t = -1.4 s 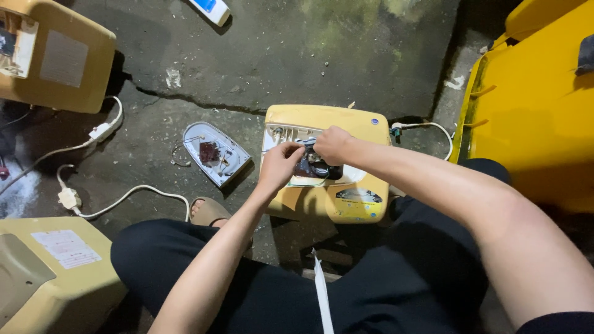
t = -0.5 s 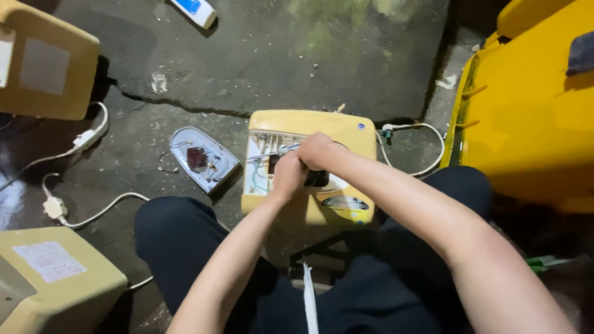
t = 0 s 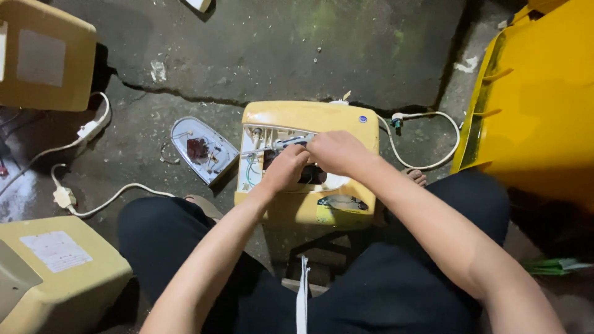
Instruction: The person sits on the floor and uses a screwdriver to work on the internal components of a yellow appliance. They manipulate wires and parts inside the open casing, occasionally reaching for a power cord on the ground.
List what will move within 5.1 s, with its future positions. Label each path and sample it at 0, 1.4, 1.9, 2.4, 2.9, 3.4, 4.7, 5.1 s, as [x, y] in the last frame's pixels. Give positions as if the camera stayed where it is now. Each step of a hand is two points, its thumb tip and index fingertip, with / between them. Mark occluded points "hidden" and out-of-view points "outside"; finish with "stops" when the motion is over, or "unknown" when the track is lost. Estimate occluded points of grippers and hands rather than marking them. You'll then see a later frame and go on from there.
left hand: [311, 160]/[308, 162] [306, 160]/[298, 159] [307, 163]/[300, 160] [307, 165]/[300, 162] [306, 167]/[300, 162] [307, 162]/[300, 156] [306, 167]/[293, 164] [301, 165]/[293, 163]
right hand: [315, 155]/[320, 155] [304, 145]/[302, 144] [302, 148]/[299, 148] [302, 148]/[302, 147] [307, 151]/[311, 152] [298, 150]/[305, 149] [305, 151]/[308, 153] [305, 155]/[314, 158]

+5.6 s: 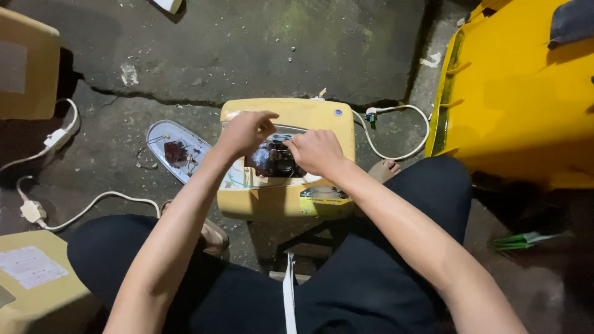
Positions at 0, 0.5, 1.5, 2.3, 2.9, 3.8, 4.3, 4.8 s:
screwdriver with long metal shaft: [280, 137] [268, 136] [269, 136] [275, 136] [265, 134] stops
left hand: [271, 135]/[279, 120] [293, 150]/[291, 151] [290, 155]/[281, 154] [288, 154]/[283, 154] [286, 151]/[281, 152] [283, 155]/[277, 153] [284, 153]/[279, 154] [281, 149]/[278, 152]
right hand: [289, 142]/[301, 148] [295, 141]/[299, 144] [290, 146]/[300, 149] [296, 153]/[303, 158] [291, 138]/[291, 135] [292, 146]/[300, 147] [294, 143]/[300, 148] [287, 143]/[293, 141]

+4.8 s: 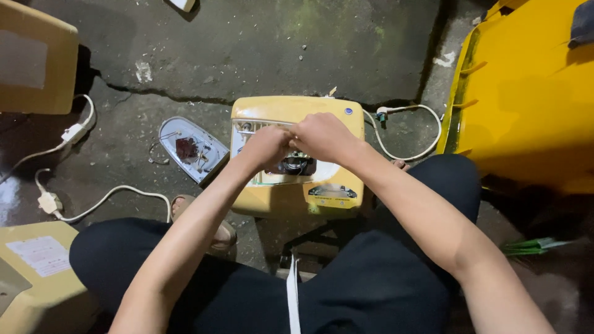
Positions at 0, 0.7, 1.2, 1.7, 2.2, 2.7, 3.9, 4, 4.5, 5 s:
screwdriver with long metal shaft: [277, 133] [275, 133] [276, 131] [275, 131] [275, 132] [275, 131] [262, 130] [262, 130] [265, 130] [267, 130]
left hand: [289, 147]/[287, 149] [296, 152]/[287, 152] [298, 151]/[291, 152] [299, 147]/[288, 146] [299, 151]/[289, 149] [297, 149]/[289, 148] [298, 144]/[297, 140] stops

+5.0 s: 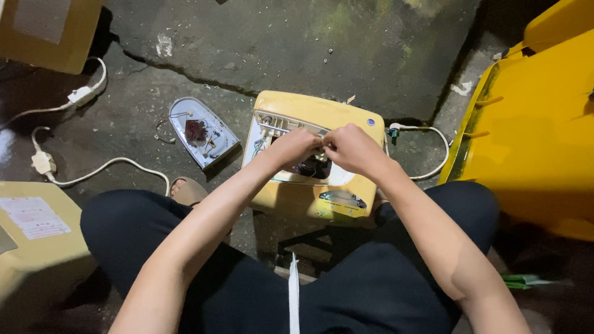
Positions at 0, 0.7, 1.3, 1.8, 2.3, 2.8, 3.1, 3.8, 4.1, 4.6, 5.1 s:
right hand: [329, 148]/[330, 151] [332, 139]/[326, 134] [326, 148]/[328, 145] [322, 158]/[326, 149] [322, 160]/[323, 152] [323, 138]/[322, 137] [322, 148]/[326, 147] [329, 136]/[319, 138] [325, 142]/[322, 138] [323, 149]/[323, 147] [325, 139]/[322, 141]

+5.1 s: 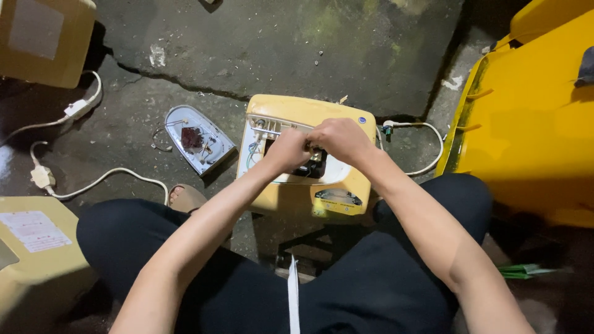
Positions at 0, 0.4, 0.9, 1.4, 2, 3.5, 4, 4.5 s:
right hand: [317, 136]/[314, 139] [314, 133]/[312, 133] [313, 148]/[316, 143] [321, 135]/[316, 137] [316, 142]/[315, 137] [320, 140]/[315, 139] [314, 147]/[316, 141] [314, 148]/[315, 145]

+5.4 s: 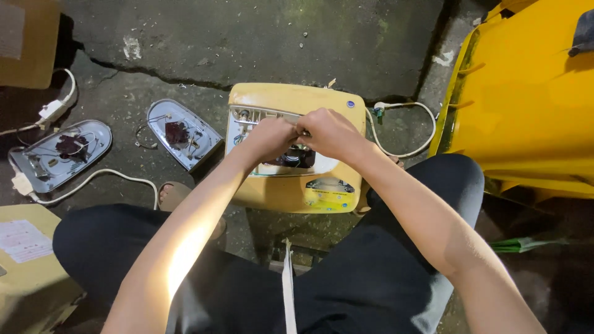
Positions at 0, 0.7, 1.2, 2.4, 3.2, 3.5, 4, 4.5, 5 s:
screwdriver with long metal shaft: [275, 124] [277, 125] [278, 125] [279, 129] [281, 128] [281, 128] [285, 127] stops
right hand: [302, 138]/[302, 137] [301, 134]/[303, 132] [305, 137]/[308, 137] [310, 131]/[310, 131] [304, 136]/[312, 138] [308, 137]/[314, 137] [309, 139]/[311, 136] [306, 137]/[308, 132] [306, 135]/[306, 133]

